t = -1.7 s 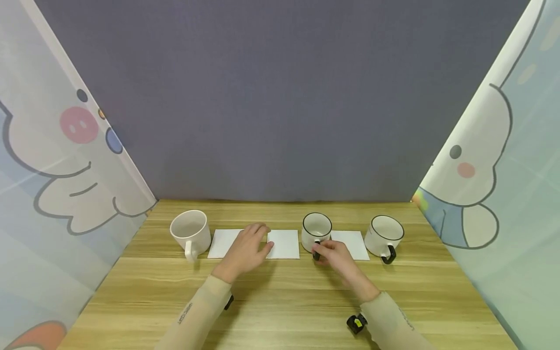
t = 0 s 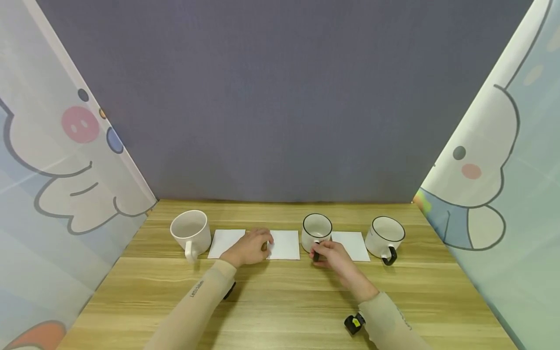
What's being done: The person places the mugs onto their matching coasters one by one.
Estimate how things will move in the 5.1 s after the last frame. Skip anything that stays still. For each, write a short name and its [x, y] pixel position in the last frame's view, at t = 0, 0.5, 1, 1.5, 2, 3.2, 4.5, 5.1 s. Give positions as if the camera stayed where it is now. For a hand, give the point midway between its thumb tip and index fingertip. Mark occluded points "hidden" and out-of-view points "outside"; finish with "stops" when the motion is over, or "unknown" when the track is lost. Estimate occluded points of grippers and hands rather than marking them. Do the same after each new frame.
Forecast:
narrow white mug with black rim and handle: [317, 233] [316, 233] [316, 234] [317, 229] [313, 227] [301, 224] [290, 226] [286, 226]
right hand: [312, 253] [313, 253] [313, 254] [313, 251] [310, 248] [297, 245] [284, 243] [280, 242]

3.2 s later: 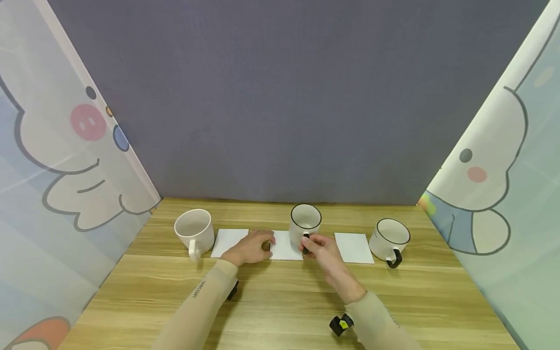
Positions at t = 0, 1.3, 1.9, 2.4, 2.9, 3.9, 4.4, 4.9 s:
narrow white mug with black rim and handle: [304, 225] [294, 226] [290, 226] [289, 227] stops
right hand: [301, 246] [287, 244] [284, 242] [281, 246] [280, 250] [287, 256] [310, 253] [335, 247]

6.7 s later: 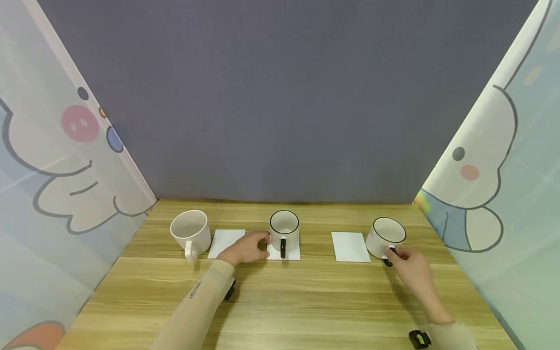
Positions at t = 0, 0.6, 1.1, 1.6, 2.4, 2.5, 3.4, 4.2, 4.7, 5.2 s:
left hand: [266, 255] [266, 255] [268, 254] [266, 246] [289, 238] [294, 237] [333, 227] [345, 228] [342, 244] [339, 256]

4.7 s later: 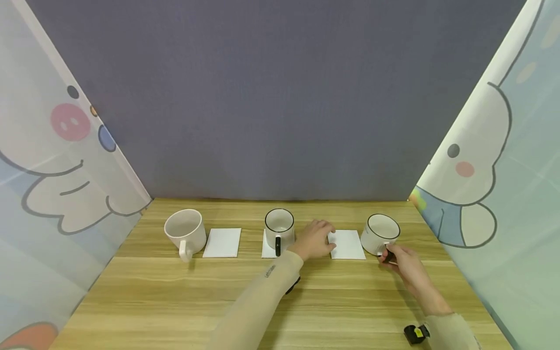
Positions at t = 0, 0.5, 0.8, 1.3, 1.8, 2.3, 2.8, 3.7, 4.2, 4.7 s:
wide white mug with black rim and handle: [381, 235] [381, 235] [381, 235] [381, 235] [380, 234] [381, 230] [375, 229] [360, 225] [355, 226] [351, 228]
left hand: [337, 242] [335, 254] stops
right hand: [389, 253] [390, 253] [390, 253] [390, 253] [389, 249] [390, 249] [383, 247] [368, 243] [362, 243] [358, 246]

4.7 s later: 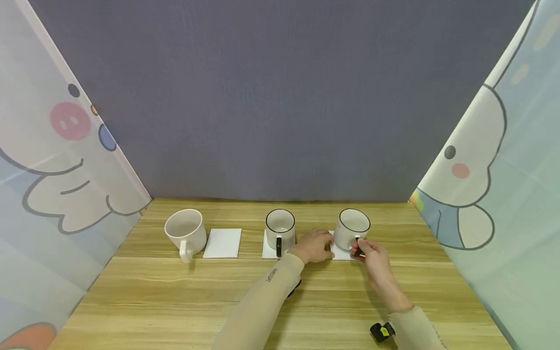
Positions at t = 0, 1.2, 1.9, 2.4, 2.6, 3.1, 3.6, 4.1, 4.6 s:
left hand: [335, 255] [336, 253] [333, 246] [322, 245] [312, 245] [283, 237] [250, 236] [226, 236] [204, 237]

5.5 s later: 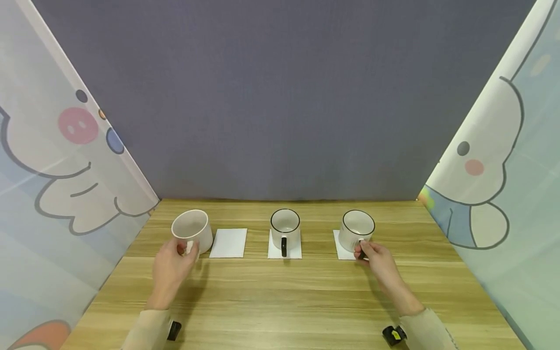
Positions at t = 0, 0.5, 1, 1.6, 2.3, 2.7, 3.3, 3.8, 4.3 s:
right hand: [363, 250] [363, 250] [363, 250] [362, 251] [361, 240] [335, 233] [308, 227] [289, 224] [272, 220]

